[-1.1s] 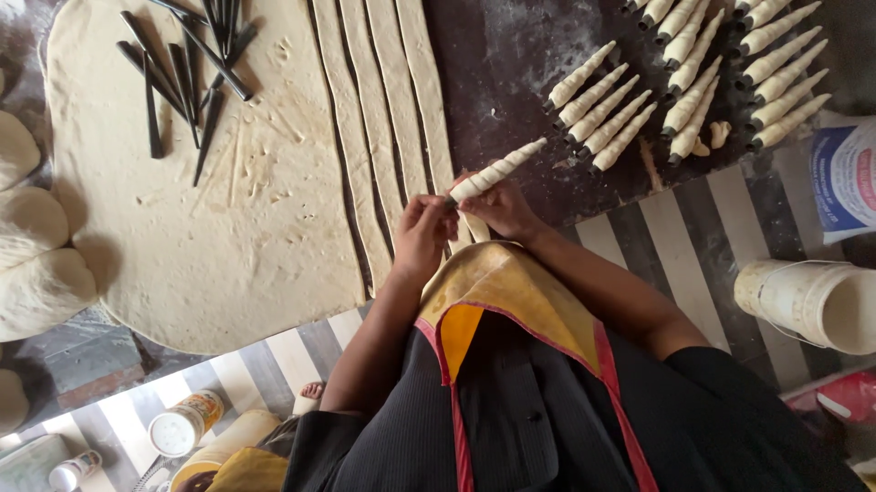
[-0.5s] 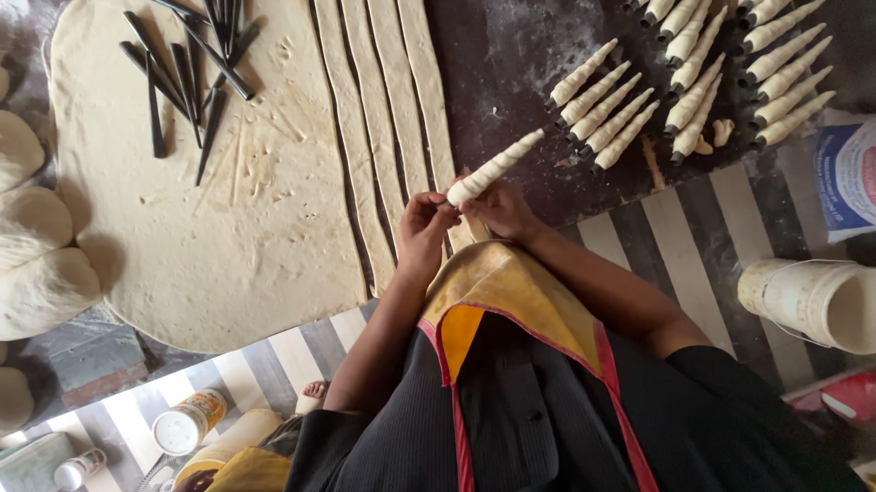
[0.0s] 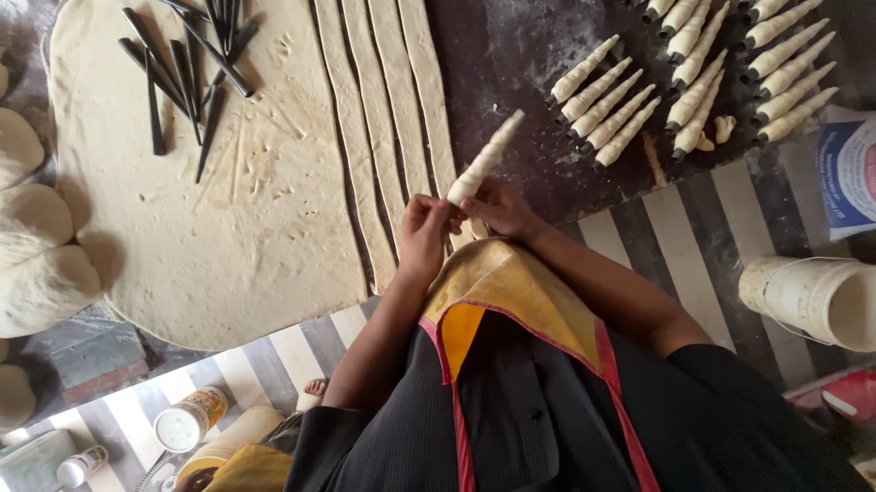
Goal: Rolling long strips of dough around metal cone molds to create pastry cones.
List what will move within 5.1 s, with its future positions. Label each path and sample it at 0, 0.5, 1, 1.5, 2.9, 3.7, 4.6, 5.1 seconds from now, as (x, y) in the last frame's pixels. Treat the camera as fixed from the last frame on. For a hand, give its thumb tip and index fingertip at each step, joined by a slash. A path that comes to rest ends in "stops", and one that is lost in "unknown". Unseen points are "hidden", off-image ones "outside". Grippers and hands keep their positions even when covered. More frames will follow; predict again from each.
dough-wrapped cone mold: (485, 160) (489, 162) (496, 193) (522, 150) (516, 71) stops
dark metal cone mold: (222, 63) (222, 63) (222, 63) (222, 63) hidden (213, 96) (404, 200) (408, 202)
short dough strip: (476, 225) (471, 227) (496, 205) (520, 184) (502, 189) (503, 236) (444, 196) (444, 191)
left hand: (442, 202)/(439, 205) (441, 204)/(444, 205) (495, 210)/(482, 177) (502, 177)/(490, 172) (397, 205)/(394, 198) (242, 123)/(211, 103) (396, 225)/(398, 212) (411, 227)/(404, 208)
right hand: (464, 202)/(456, 190) (464, 205)/(454, 193) (474, 228)/(466, 210) (512, 194)/(510, 178) (502, 184)/(494, 172) (521, 213)/(509, 214) (447, 176)/(438, 175) (447, 162)/(434, 160)

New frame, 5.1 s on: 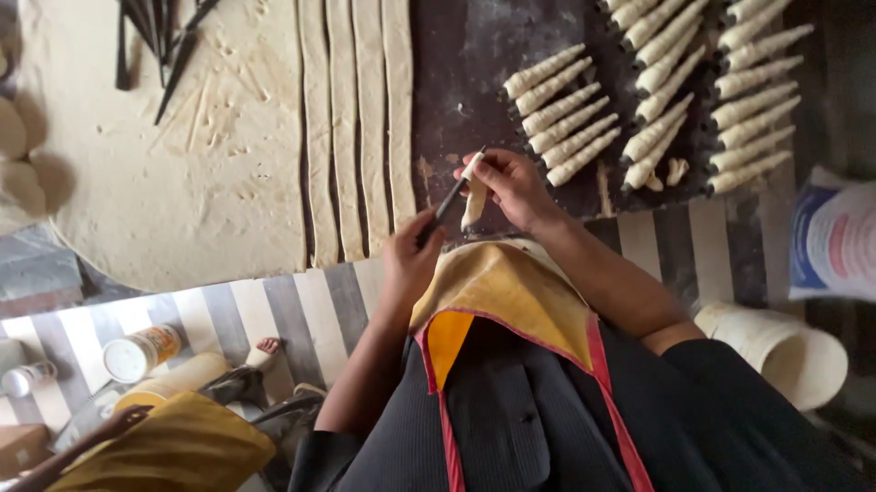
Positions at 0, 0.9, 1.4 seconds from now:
short dough strip: (474, 195) (460, 170) (444, 176)
left hand: (436, 226)/(431, 206) (427, 226)/(443, 215) (418, 232)/(425, 226)
right hand: (483, 167)/(468, 162) (461, 172)/(449, 167) (440, 189)/(429, 184)

